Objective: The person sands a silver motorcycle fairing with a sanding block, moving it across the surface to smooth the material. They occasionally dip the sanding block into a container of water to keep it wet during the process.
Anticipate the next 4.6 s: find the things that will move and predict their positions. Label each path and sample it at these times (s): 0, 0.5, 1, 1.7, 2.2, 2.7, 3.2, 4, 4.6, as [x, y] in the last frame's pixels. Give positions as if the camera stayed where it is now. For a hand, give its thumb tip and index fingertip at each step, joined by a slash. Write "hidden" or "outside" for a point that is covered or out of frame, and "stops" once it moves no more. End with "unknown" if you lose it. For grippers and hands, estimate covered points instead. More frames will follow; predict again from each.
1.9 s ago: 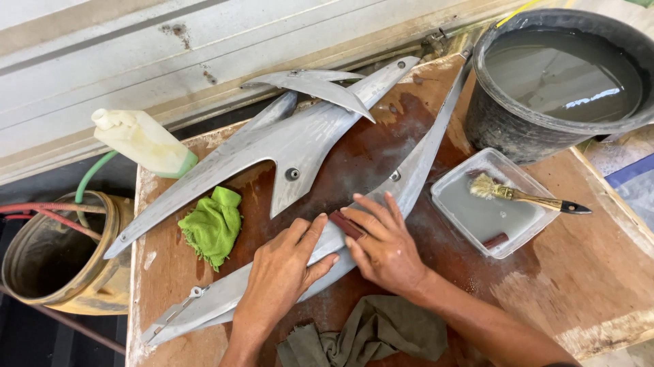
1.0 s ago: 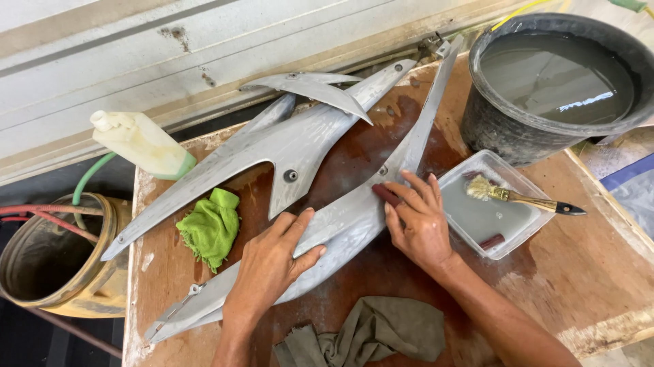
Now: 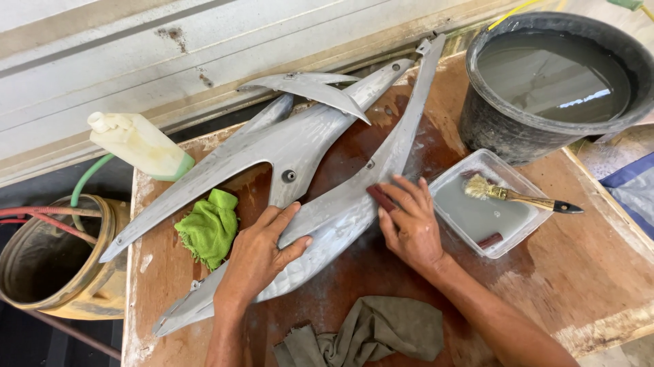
dark red sanding block: [382, 198] [388, 193] [379, 208] [368, 217] [378, 207] [374, 210] [365, 216] [387, 193] [388, 193]
left hand: [310, 243]/[295, 208] [301, 241]/[294, 202] [305, 237]/[299, 202] [308, 223]/[298, 203] [311, 227]/[302, 202] [310, 228]/[303, 202] [310, 223]/[307, 200] [316, 228]/[310, 202] [323, 233]/[321, 203]
right hand: [382, 211]/[377, 205] [386, 202]/[384, 201] [378, 218]/[374, 212] [368, 225]/[366, 221] [376, 216]/[376, 216] [372, 220]/[371, 216] [364, 225]/[362, 222] [384, 202]/[384, 203] [383, 200]/[381, 191]

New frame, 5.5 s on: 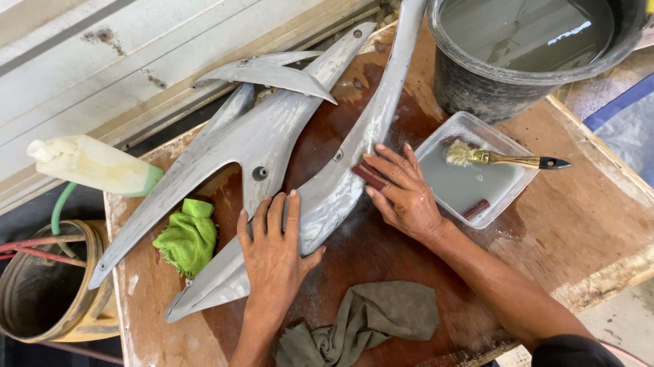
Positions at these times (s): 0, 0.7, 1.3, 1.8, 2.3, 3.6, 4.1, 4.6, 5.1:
long curved silver fairing: [319, 202] [310, 218] stops
dark red sanding block: [370, 175] [348, 214] [353, 204] [343, 215] [338, 224] [330, 227] [353, 198] [346, 216] [355, 197]
left hand: [320, 252]/[293, 194] [305, 268]/[293, 198] stops
right hand: [369, 190]/[360, 174] [348, 225]/[339, 211] [350, 216]/[346, 203] [342, 227]/[338, 217] [335, 233]/[332, 226] [327, 237]/[324, 230] [349, 209]/[344, 197] [344, 226]/[339, 217] [353, 209]/[348, 198]

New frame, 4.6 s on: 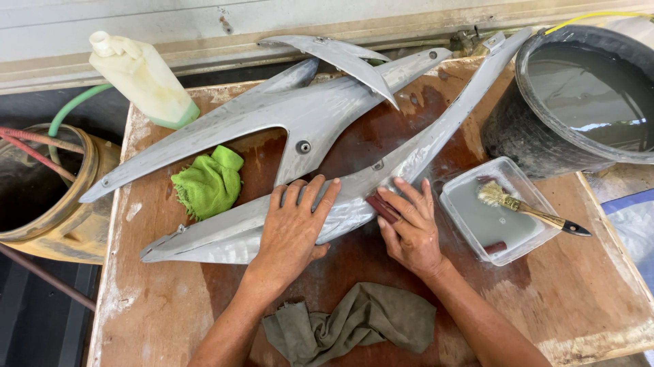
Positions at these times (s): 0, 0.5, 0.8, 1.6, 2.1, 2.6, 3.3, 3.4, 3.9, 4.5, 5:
dark red sanding block: [382, 208] [397, 193] [395, 198] [382, 215] [394, 201] [395, 203] [402, 190] [387, 203] [386, 197] [406, 180] [395, 196]
right hand: [379, 216]/[375, 207] [393, 203]/[389, 192] [390, 208]/[386, 195] [377, 225]/[373, 207] [389, 210]/[385, 193] [388, 211]/[385, 194] [396, 200]/[393, 187] [382, 213]/[377, 197] [382, 204]/[379, 191] [401, 187]/[397, 183] [389, 207]/[384, 193]

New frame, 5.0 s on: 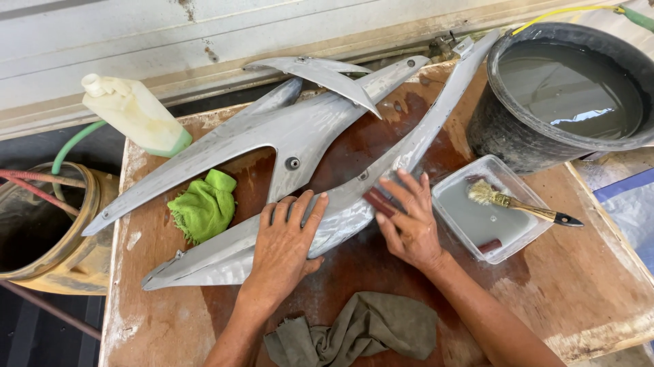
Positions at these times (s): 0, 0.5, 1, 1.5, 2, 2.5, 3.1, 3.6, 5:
dark red sanding block: [380, 203] [383, 203] [387, 201] [362, 227] [347, 241] [365, 224] [375, 211] [373, 216] [389, 201]
right hand: [375, 213]/[369, 201] [379, 212]/[374, 198] [381, 212]/[377, 198] [356, 236]/[351, 219] [346, 250]/[336, 235] [362, 233]/[356, 218] [370, 222]/[364, 207] [369, 224]/[361, 209] [384, 209]/[377, 197]

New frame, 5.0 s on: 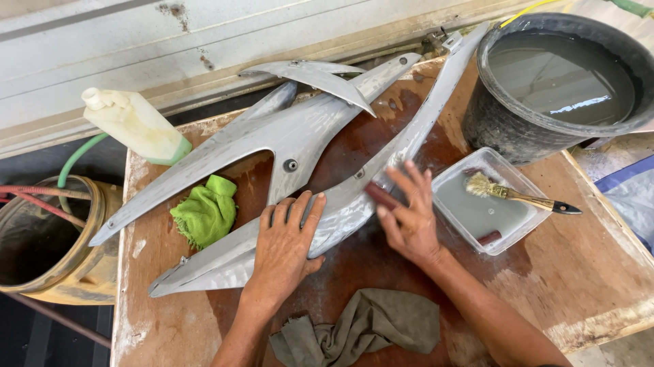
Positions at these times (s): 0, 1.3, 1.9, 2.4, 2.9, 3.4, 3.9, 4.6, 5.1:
long curved silver fairing: [330, 215] [326, 212] [327, 211] [328, 221] [344, 213] [335, 215] stops
dark red sanding block: [382, 197] [363, 220] [395, 197] [387, 196] [390, 194] [473, 173] [480, 205] [454, 189] [370, 202]
left hand: [318, 261]/[322, 195] [318, 257]/[318, 193] [311, 264]/[312, 198] [309, 269]/[312, 204] [345, 262]/[346, 208] [455, 231]/[454, 214] [469, 219]/[459, 213] [421, 209]/[421, 195] [349, 232]/[330, 194]
right hand: [378, 205]/[370, 193] [363, 230]/[356, 217] [390, 208]/[383, 195] [385, 208]/[377, 195] [387, 204]/[379, 199] [470, 182]/[477, 192] [479, 218]/[487, 219] [449, 202]/[461, 213] [369, 216]/[363, 204]

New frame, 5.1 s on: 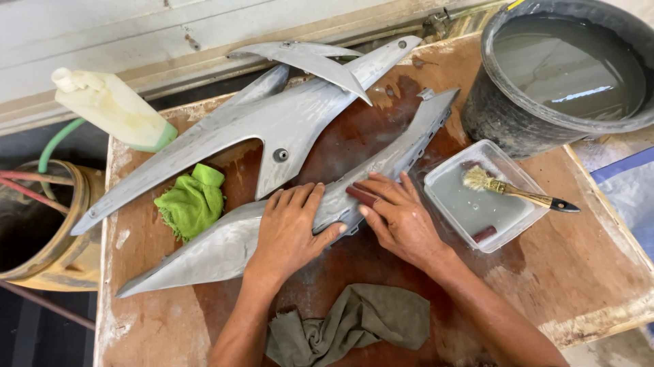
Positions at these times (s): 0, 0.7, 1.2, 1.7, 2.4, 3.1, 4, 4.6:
dark red sanding block: [363, 195] [349, 199] [344, 197] [361, 184] [362, 199] [384, 181] [355, 216] [381, 187]
right hand: [361, 210]/[355, 197] [346, 213]/[339, 200] [342, 210]/[337, 201] [358, 195]/[362, 200] [357, 213]/[352, 200] [380, 195]/[377, 177] [351, 229]/[344, 205] [375, 201]/[371, 177]

